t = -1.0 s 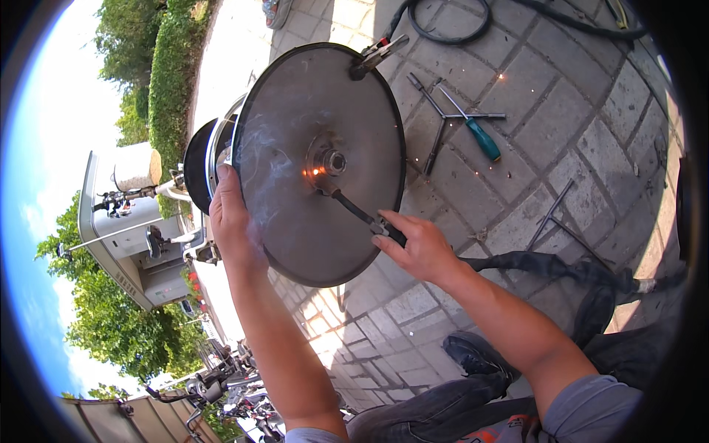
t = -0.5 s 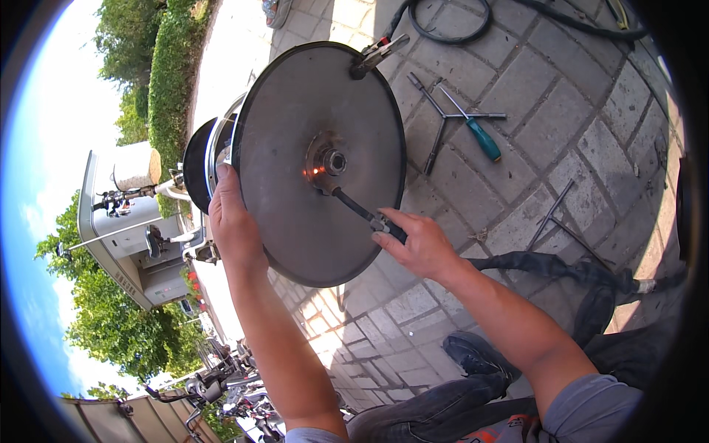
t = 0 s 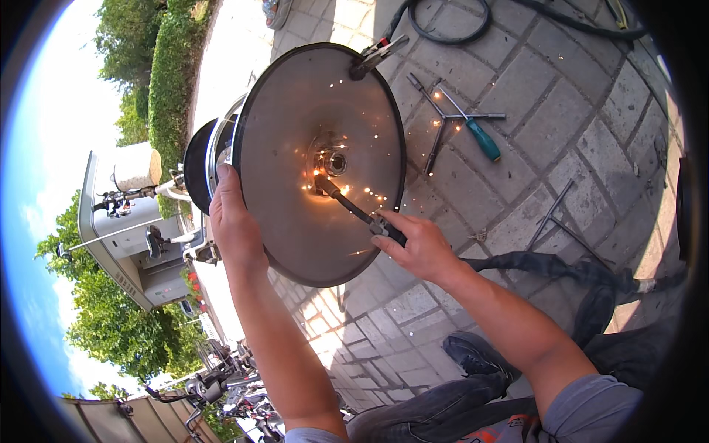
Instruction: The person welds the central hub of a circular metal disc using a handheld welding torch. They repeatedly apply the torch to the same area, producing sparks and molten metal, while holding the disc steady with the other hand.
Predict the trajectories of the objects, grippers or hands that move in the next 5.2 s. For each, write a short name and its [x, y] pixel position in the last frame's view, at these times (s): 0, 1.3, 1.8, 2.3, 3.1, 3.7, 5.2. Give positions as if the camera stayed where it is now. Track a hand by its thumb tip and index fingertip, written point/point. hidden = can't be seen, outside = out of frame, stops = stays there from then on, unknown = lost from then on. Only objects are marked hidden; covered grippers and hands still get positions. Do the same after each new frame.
bar stool with round metal disc base: [310, 164] [297, 186] [281, 196] [279, 201] [312, 158] [312, 152] [310, 183]
black welding torch: [377, 225] [417, 276] [417, 276] [417, 276] [426, 276] [426, 268] [392, 234]
metal ground clamp with cable: [377, 55] [362, 64] [355, 59] [289, 71] [380, 56] stops
left hand: [220, 163]/[252, 160] [250, 252]/[272, 225] [265, 280]/[289, 245] [265, 250]/[282, 220] [350, 258]/[345, 253] [329, 235]/[325, 240] [249, 207]/[249, 184]
right hand: [378, 243]/[384, 215] [411, 72]/[367, 38] [378, 28]/[364, 27] [311, 19]/[270, 31] [437, 302]/[447, 279] [447, 302]/[456, 283] [399, 254]/[409, 238]

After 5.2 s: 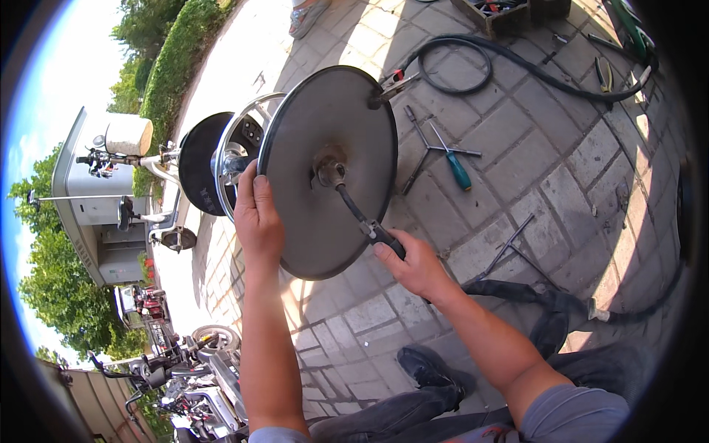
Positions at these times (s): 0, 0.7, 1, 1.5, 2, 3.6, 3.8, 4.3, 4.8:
black welding torch: [372, 229] [367, 220] [366, 214] [360, 219] [368, 221] [374, 232] [369, 223] [365, 218] [365, 218]
right hand: [375, 248]/[383, 240] [370, 232]/[379, 244] [368, 221]/[379, 247] [361, 228]/[368, 244] [370, 233]/[369, 219] [370, 243]/[374, 228] [366, 235]/[371, 224] [362, 229]/[367, 217] [362, 231]/[367, 216]

